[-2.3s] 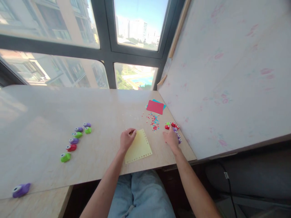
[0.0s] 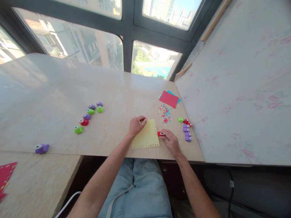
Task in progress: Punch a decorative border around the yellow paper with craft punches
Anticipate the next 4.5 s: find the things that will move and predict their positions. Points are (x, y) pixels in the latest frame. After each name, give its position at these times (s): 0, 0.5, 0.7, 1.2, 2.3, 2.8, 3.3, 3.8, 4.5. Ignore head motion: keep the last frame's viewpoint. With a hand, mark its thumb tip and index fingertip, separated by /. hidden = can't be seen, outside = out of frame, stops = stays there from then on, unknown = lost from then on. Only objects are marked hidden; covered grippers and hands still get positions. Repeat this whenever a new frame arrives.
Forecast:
right hand: (162, 135)/(158, 132) (162, 136)/(157, 132) (162, 136)/(157, 132) (162, 135)/(157, 131) (159, 138)/(156, 134) (159, 138)/(157, 134) (158, 139)/(158, 133) (158, 133)/(163, 142) (156, 135)/(163, 142)

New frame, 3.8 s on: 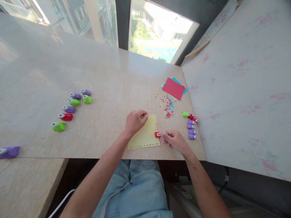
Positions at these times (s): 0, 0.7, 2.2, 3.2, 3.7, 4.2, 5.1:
red craft punch: (158, 134) (157, 135) (161, 133) (160, 125) (159, 119) (103, 122) (88, 105)
right hand: (160, 133)/(165, 141) (157, 133)/(165, 142) (160, 136)/(161, 132) unknown

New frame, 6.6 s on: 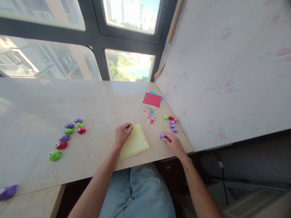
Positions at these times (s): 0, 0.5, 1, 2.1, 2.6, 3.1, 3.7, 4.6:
purple craft punch: (163, 136) (150, 139) (148, 140) (148, 141) (145, 142) stops
left hand: (132, 126)/(133, 126) (132, 126)/(133, 127) (121, 121)/(129, 121) (135, 129)/(135, 127) stops
right hand: (164, 138)/(162, 132) (150, 141)/(147, 136) (149, 142)/(147, 138) (149, 144)/(147, 139) stops

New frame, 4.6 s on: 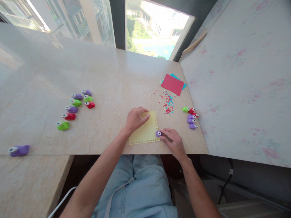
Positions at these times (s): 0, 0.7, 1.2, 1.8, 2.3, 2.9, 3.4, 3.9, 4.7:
purple craft punch: (159, 134) (159, 134) (158, 134) (158, 134) (158, 134) (157, 134) (159, 133) (168, 130) (180, 120)
right hand: (161, 136)/(159, 130) (162, 136)/(162, 128) (160, 132)/(164, 137) (159, 132)/(165, 139) (159, 132)/(167, 140) (159, 133)/(168, 143) (162, 132)/(165, 132) (165, 132)/(168, 127) (176, 120)/(178, 120)

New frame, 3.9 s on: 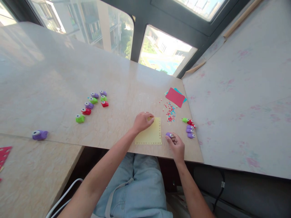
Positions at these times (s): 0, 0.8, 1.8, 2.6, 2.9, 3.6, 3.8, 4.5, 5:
purple craft punch: (169, 135) (182, 127) (120, 120) (100, 108) stops
purple craft punch: (191, 136) (191, 136) (191, 136) (191, 136) (191, 136) (190, 134) (189, 136) (169, 135) (166, 138)
right hand: (167, 136)/(169, 133) (178, 127)/(179, 127) (118, 122)/(121, 120) (113, 122)/(111, 118) (144, 119)/(143, 117) (189, 137)/(193, 133) (189, 137)/(190, 133) (167, 136)/(167, 132) (167, 141)/(165, 133)

